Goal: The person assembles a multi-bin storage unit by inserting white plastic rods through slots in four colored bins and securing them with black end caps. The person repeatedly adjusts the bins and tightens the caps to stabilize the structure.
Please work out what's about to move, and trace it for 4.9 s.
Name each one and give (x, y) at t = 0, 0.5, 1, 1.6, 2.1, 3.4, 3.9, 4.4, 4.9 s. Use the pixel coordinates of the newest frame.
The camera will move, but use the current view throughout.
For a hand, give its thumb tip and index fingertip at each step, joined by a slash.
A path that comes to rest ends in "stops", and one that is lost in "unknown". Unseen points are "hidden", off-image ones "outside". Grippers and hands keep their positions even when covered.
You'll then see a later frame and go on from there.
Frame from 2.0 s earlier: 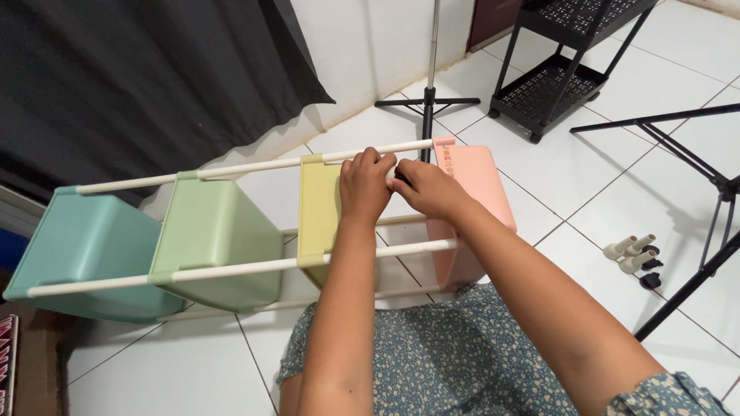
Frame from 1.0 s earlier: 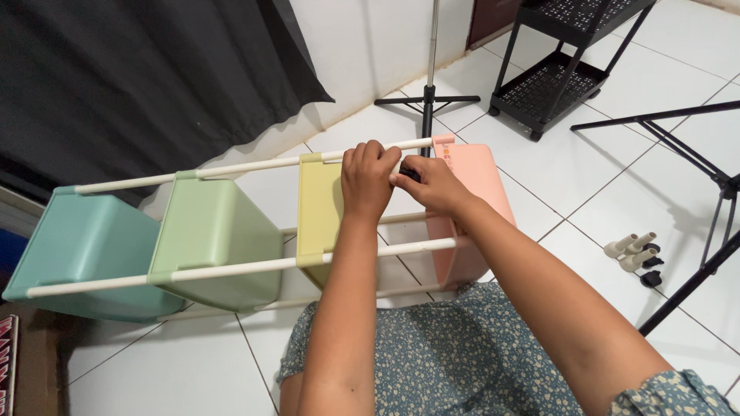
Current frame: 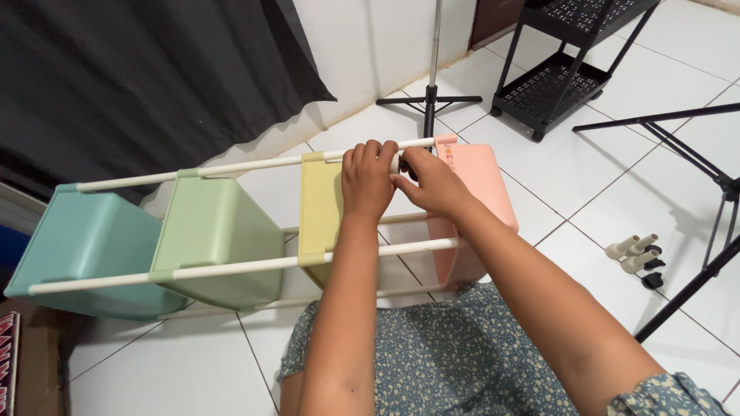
cream plastic wheel socket: (394, 163) (391, 170) (389, 170) (394, 161) (506, 121) (608, 248) (611, 243) stops
black caster wheel: (407, 168) (401, 172) (410, 162) (421, 149) (546, 140) (624, 278) (631, 272) stops
left hand: (387, 171)/(392, 150) (388, 176)/(390, 164) (390, 166)/(383, 160) (393, 171)/(385, 150) (504, 136)/(496, 110) (592, 264)/(596, 254) (584, 265)/(588, 253) (584, 239)/(580, 232) (534, 183)/(523, 160)
right hand: (393, 179)/(404, 169) (391, 181)/(403, 178) (396, 167)/(409, 179) (416, 155)/(416, 140) (522, 141)/(537, 126) (601, 289)/(616, 277) (601, 288)/(614, 274) (587, 244)/(582, 228) (547, 184)/(544, 154)

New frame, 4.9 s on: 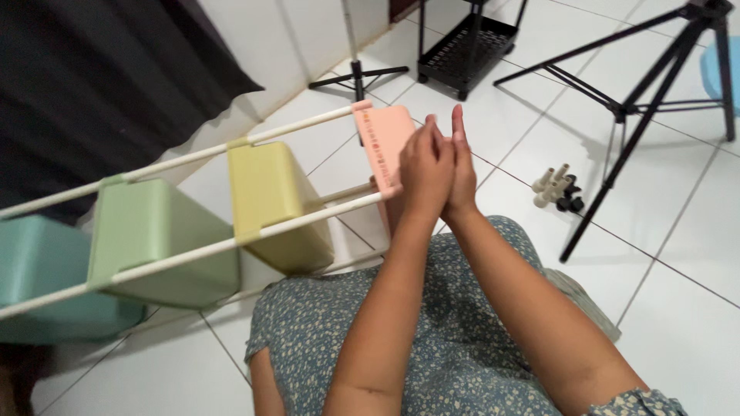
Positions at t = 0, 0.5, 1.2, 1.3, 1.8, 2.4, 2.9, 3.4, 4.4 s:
storage rack with four pastel bins: (266, 203) (270, 202) (279, 202) (281, 201) (282, 200) (281, 200) (281, 201) (277, 196) (298, 194)
white plastic rod: (323, 215) (315, 208) (328, 204) (328, 204) (331, 204) (330, 205) (333, 205) (342, 195) (354, 186)
left hand: (445, 140)/(433, 120) (378, 180)/(377, 181) (391, 189)/(388, 174) (394, 189)/(390, 175) (398, 192)/(393, 177) (404, 187)/(391, 180) (409, 189)/(392, 185) (331, 165)/(320, 159) (292, 170)/(271, 167)
right hand: (457, 139)/(453, 112) (385, 180)/(374, 168) (395, 171)/(382, 163) (397, 172)/(384, 164) (400, 176)/(390, 165) (402, 172)/(395, 165) (405, 168)/(392, 162) (377, 167)/(377, 161) (322, 206)/(355, 198)

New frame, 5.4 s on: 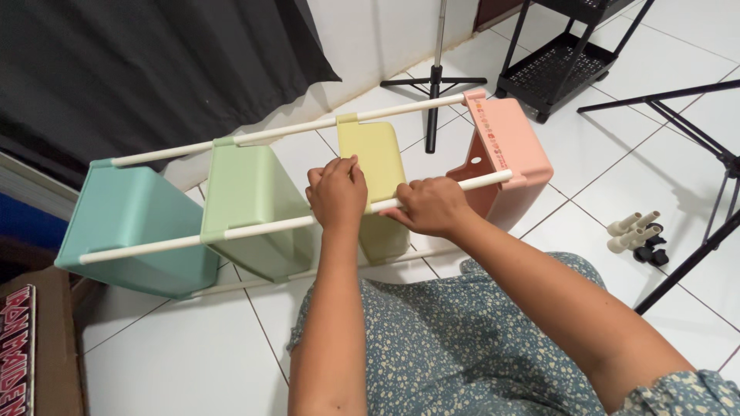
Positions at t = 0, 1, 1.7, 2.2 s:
left hand: (357, 170)/(357, 161) (345, 167)/(343, 183) stops

